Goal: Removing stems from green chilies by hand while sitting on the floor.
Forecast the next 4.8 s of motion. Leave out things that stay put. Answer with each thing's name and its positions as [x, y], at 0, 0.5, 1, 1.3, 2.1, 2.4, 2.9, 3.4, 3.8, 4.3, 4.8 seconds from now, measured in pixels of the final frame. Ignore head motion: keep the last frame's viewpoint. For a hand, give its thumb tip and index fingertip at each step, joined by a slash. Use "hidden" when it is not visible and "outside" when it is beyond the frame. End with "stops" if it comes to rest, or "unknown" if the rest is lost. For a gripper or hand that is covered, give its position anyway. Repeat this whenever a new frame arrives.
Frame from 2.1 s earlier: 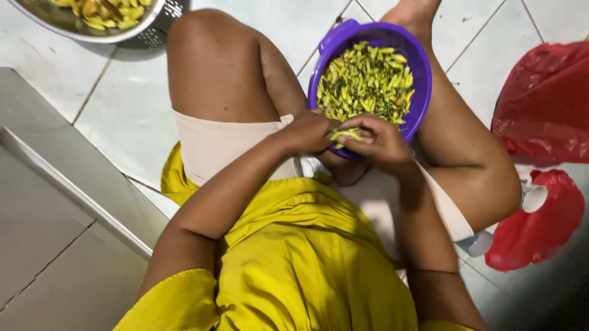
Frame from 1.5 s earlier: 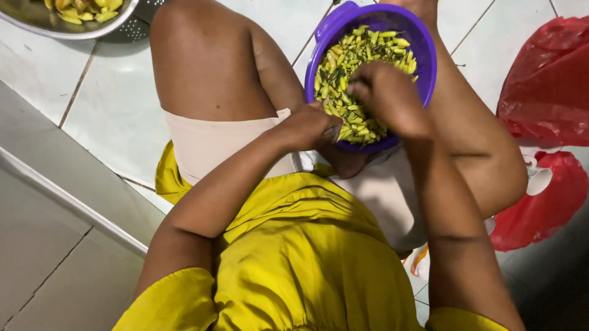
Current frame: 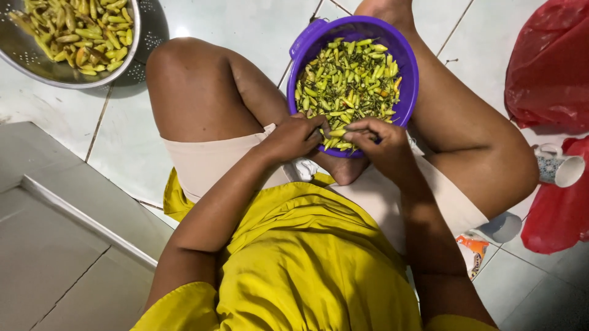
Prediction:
small bunch of green chilies: [338, 133] [321, 136] [321, 138] [322, 137] [320, 131] [318, 132] [319, 135] [319, 137] [319, 135] [317, 128] [316, 134]
left hand: [319, 140]/[326, 123] [316, 143]/[324, 138] [319, 144]/[314, 149] [317, 142]/[320, 144] [318, 138]/[325, 131] [316, 140]/[323, 135] [316, 141]/[324, 138] [316, 142]/[324, 137] [316, 140]/[325, 133] [315, 134]/[324, 127] [313, 140]/[325, 132]
right hand: [348, 139]/[349, 130] [328, 142]/[329, 134] [338, 112]/[338, 101] [315, 96]/[319, 89] [331, 134]/[327, 129] [326, 138]/[328, 131] [332, 128]/[329, 116] [325, 91]/[322, 87] [338, 137]/[340, 128] [329, 133]/[329, 134] [339, 131]/[339, 124]

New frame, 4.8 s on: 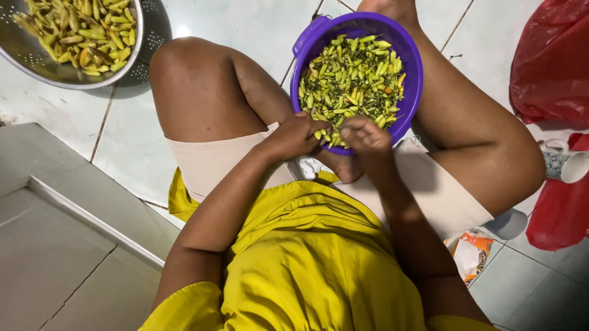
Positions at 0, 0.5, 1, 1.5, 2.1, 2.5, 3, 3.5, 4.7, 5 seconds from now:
left hand: [318, 141]/[330, 133] [313, 141]/[330, 130] [320, 139]/[330, 129] [318, 142]/[328, 131] [322, 146]/[328, 146] [322, 143]/[331, 138] [323, 144]/[330, 136] stops
right hand: [344, 132]/[344, 124] [359, 85]/[358, 78] [346, 124]/[353, 119] [334, 134]/[331, 134] [332, 138]/[337, 130] [362, 111]/[358, 101] [373, 125]/[360, 100] [359, 116]/[357, 103] [355, 122]/[352, 111] [345, 124]/[341, 113]

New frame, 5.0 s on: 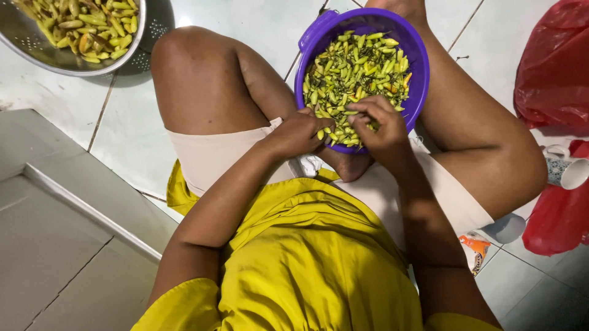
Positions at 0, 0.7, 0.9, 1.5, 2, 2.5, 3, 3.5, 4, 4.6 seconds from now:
left hand: [324, 140]/[334, 128] [322, 144]/[322, 136] [325, 140]/[327, 131] [319, 136]/[322, 139] [323, 141]/[324, 139] [323, 140]/[331, 126] [323, 140]/[333, 121] [321, 136]/[331, 138] [322, 138]/[326, 139] [323, 139]/[323, 139]
right hand: [350, 121]/[346, 110] [318, 135]/[326, 123] [322, 134]/[325, 125] outside [315, 103]/[322, 93] [360, 121]/[359, 107] [335, 133]/[342, 129] [334, 141]/[338, 140] [335, 118]/[334, 110] [337, 132]/[334, 126]

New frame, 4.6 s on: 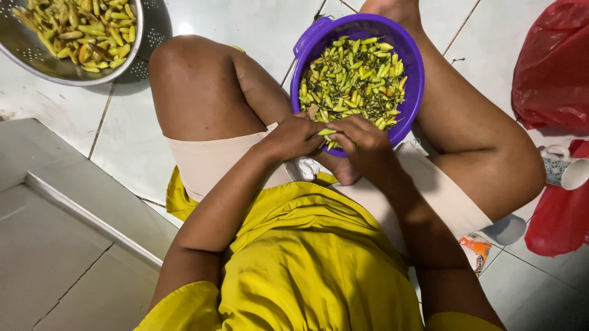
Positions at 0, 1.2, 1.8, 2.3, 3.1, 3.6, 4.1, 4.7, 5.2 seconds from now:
single green chili: [237, 49] [237, 49] [273, 47] [311, 46] hidden hidden hidden hidden hidden
left hand: [321, 142]/[322, 143] [315, 143]/[317, 139] [322, 130]/[316, 133] [320, 144]/[328, 131] [325, 139]/[332, 132] [328, 138]/[335, 130] [327, 132]/[335, 120] [326, 134]/[332, 127] [326, 137]/[335, 134]
right hand: [334, 136]/[331, 129] [246, 49]/[215, 12] [221, 29]/[229, 39] [314, 39]/[309, 20] [341, 87]/[344, 80] [364, 100]/[359, 94] [355, 130]/[352, 122] [355, 132]/[352, 129] [346, 136]/[344, 128]

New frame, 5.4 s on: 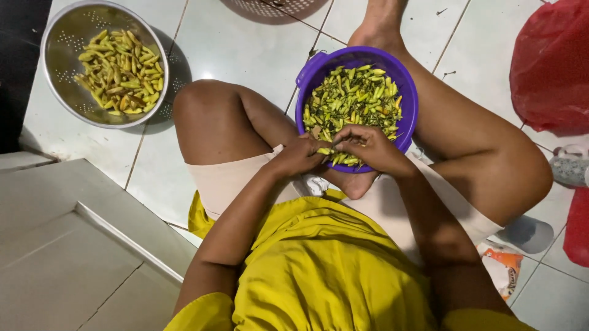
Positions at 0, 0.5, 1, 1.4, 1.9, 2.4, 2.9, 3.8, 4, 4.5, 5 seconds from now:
right hand: [338, 149]/[334, 142] [307, 112]/[308, 102] [328, 117]/[327, 111] [344, 152]/[347, 144] [339, 150]/[343, 145] [331, 150]/[335, 147] [336, 155]/[337, 150] [339, 150]/[338, 143] [343, 143]/[342, 138] [316, 157]/[326, 136] [325, 150]/[326, 136]

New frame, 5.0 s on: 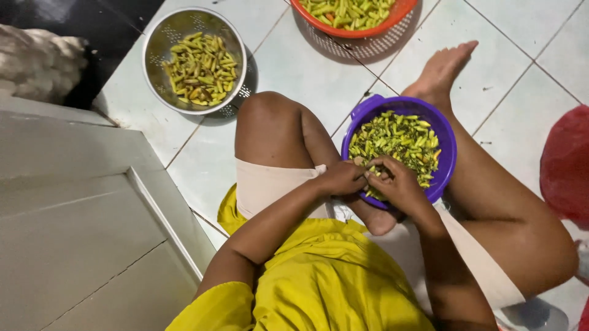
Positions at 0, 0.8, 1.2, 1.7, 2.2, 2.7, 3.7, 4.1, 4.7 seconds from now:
small bunch of green chilies: [373, 171] [405, 17] hidden hidden hidden hidden hidden hidden hidden
left hand: [365, 185]/[359, 184] [363, 184]/[363, 183] [371, 187]/[374, 181] [374, 183]/[377, 179] [374, 184]/[381, 174] [376, 185]/[379, 179] [368, 185]/[368, 183] [365, 183]/[376, 171] [364, 187]/[362, 190]
right hand: [368, 175]/[371, 164] [433, 38]/[446, 5] [420, 128]/[419, 116] [393, 124]/[395, 115] [421, 171]/[422, 164] [376, 182]/[379, 177] [391, 132]/[388, 127] [379, 180]/[383, 174] [373, 182]/[375, 176]

